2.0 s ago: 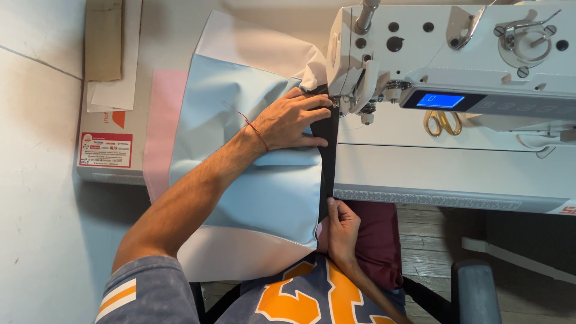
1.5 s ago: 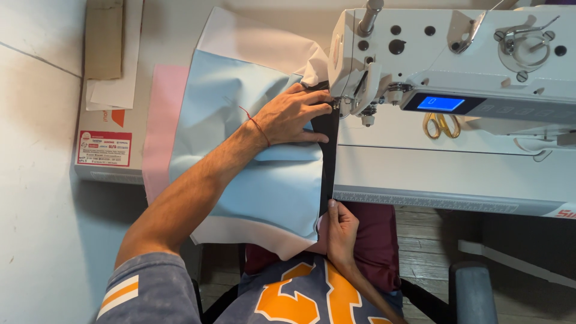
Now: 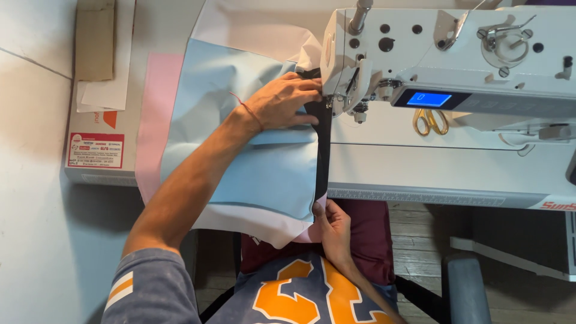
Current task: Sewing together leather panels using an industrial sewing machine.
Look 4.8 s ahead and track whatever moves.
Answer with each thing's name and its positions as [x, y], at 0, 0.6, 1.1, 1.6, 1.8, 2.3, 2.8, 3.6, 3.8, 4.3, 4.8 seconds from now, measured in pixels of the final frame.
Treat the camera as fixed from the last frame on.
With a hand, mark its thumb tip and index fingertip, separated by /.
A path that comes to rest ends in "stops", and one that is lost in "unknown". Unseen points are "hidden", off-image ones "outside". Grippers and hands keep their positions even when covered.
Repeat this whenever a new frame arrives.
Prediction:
blue, white, pink and black leather panels: [239, 127] [243, 129] [241, 139] [242, 141] [242, 136] [240, 130] [236, 137] [239, 132] [237, 131] [237, 129] [237, 126]
left hand: [316, 124]/[317, 103] [293, 228]/[296, 223] [293, 253]/[294, 244] [312, 219]/[333, 210] [294, 212]/[296, 197] [307, 181]/[300, 184] [317, 181]/[301, 175] [308, 178]/[321, 147] stops
right hand: [316, 205]/[308, 204] [320, 216]/[314, 210] [326, 215]/[314, 211] [315, 218]/[312, 223] [313, 221]/[311, 226] [313, 217]/[315, 224] [317, 218]/[318, 224] [319, 205]/[318, 219] [317, 205]/[314, 216] stops

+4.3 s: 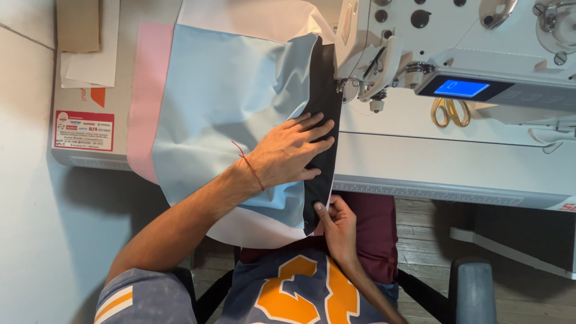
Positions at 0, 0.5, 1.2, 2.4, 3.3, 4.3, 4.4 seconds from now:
blue, white, pink and black leather panels: [239, 117] [239, 114] [241, 107] [246, 97] [244, 96] [247, 90] [247, 89]
left hand: [315, 174]/[328, 141] [315, 169]/[329, 137] [318, 163]/[331, 128] [323, 149]/[336, 114] [326, 151]/[335, 115] [330, 144]/[339, 107] [330, 143]/[338, 107]
right hand: [318, 205]/[317, 206] [318, 204]/[318, 209] [320, 203]/[318, 205] [325, 199]/[320, 200] [323, 197]/[320, 203] [328, 194]/[321, 198] [330, 194]/[321, 199]

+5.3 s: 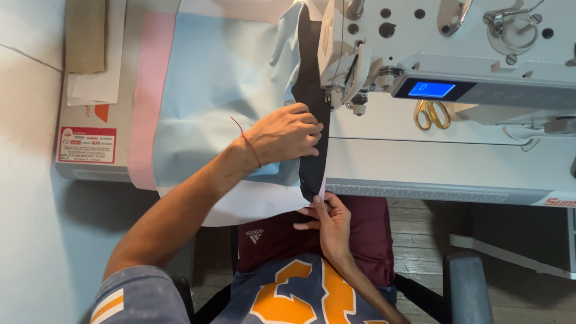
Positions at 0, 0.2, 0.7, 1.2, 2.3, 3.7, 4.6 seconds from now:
left hand: [313, 153]/[309, 142] [316, 162]/[299, 143] [317, 168]/[298, 149] [315, 143]/[310, 127] [314, 136]/[314, 104] stops

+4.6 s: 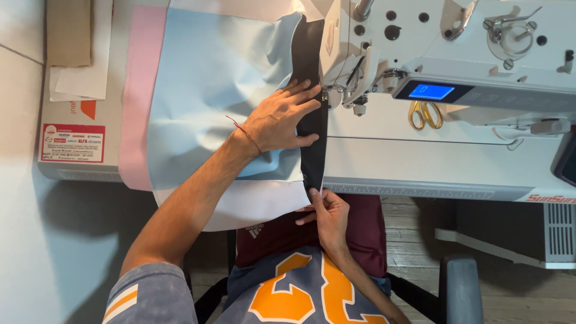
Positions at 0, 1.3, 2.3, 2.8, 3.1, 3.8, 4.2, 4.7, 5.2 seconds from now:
blue, white, pink and black leather panels: [229, 95] [230, 90] [229, 87] [230, 84] [231, 83] [233, 70] [234, 71] [237, 81] [239, 80]
left hand: [314, 138]/[315, 106] [316, 141]/[317, 100] [317, 136]/[314, 98] [318, 134]/[316, 96] [318, 134]/[315, 96] [319, 126]/[321, 87] [323, 129]/[316, 110] [305, 189]/[308, 178] [306, 191]/[300, 187]
right hand: [314, 191]/[308, 202] [315, 191]/[306, 198] [319, 189]/[308, 198] [318, 189]/[307, 196] [319, 189]/[307, 197] [317, 190]/[305, 191] [325, 196]/[323, 194] [323, 196]/[323, 183] [322, 198]/[322, 186]

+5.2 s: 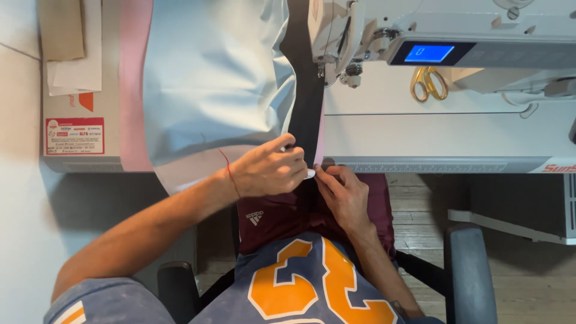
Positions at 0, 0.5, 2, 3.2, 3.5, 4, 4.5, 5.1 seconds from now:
blue, white, pink and black leather panels: [223, 61] [224, 62] [215, 73] [215, 65] stops
left hand: [299, 172]/[293, 168] [296, 171]/[301, 162] [301, 179]/[305, 168] [276, 141]/[290, 124] [279, 147]/[290, 122] [314, 111]/[296, 109] [310, 112]/[302, 96] [308, 114]/[302, 95]
right hand: [318, 180]/[318, 168] [303, 189]/[302, 174] [310, 183]/[311, 168] [317, 183]/[315, 173] [317, 185]/[315, 173] [318, 182]/[315, 172] [320, 180]/[315, 168] [316, 178]/[312, 166]

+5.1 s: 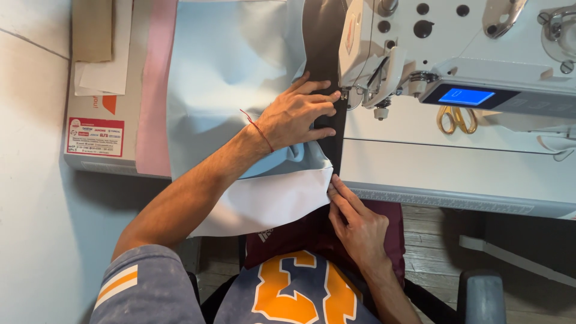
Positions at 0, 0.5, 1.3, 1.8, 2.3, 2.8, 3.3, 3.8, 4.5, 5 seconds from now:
blue, white, pink and black leather panels: [245, 83] [245, 80] [244, 71] [245, 63] [247, 57] [250, 51] [250, 54] [247, 70] [242, 72] [245, 67]
left hand: [333, 136]/[329, 117] [334, 133]/[331, 112] [334, 126]/[331, 104] [337, 119]/[340, 92] [337, 111]/[332, 91] [338, 103]/[341, 84] [339, 109]/[349, 88] [310, 201]/[321, 157] [334, 151]/[318, 138] [318, 166]/[308, 136]
right hand: [334, 203]/[332, 190] [336, 201]/[333, 187] [336, 198]/[332, 179] [335, 195]/[333, 174] [336, 189]/[334, 167] [338, 184]/[334, 159] [338, 178]/[335, 158] [342, 181]/[338, 159] [338, 183]/[336, 170] [339, 184]/[335, 167]

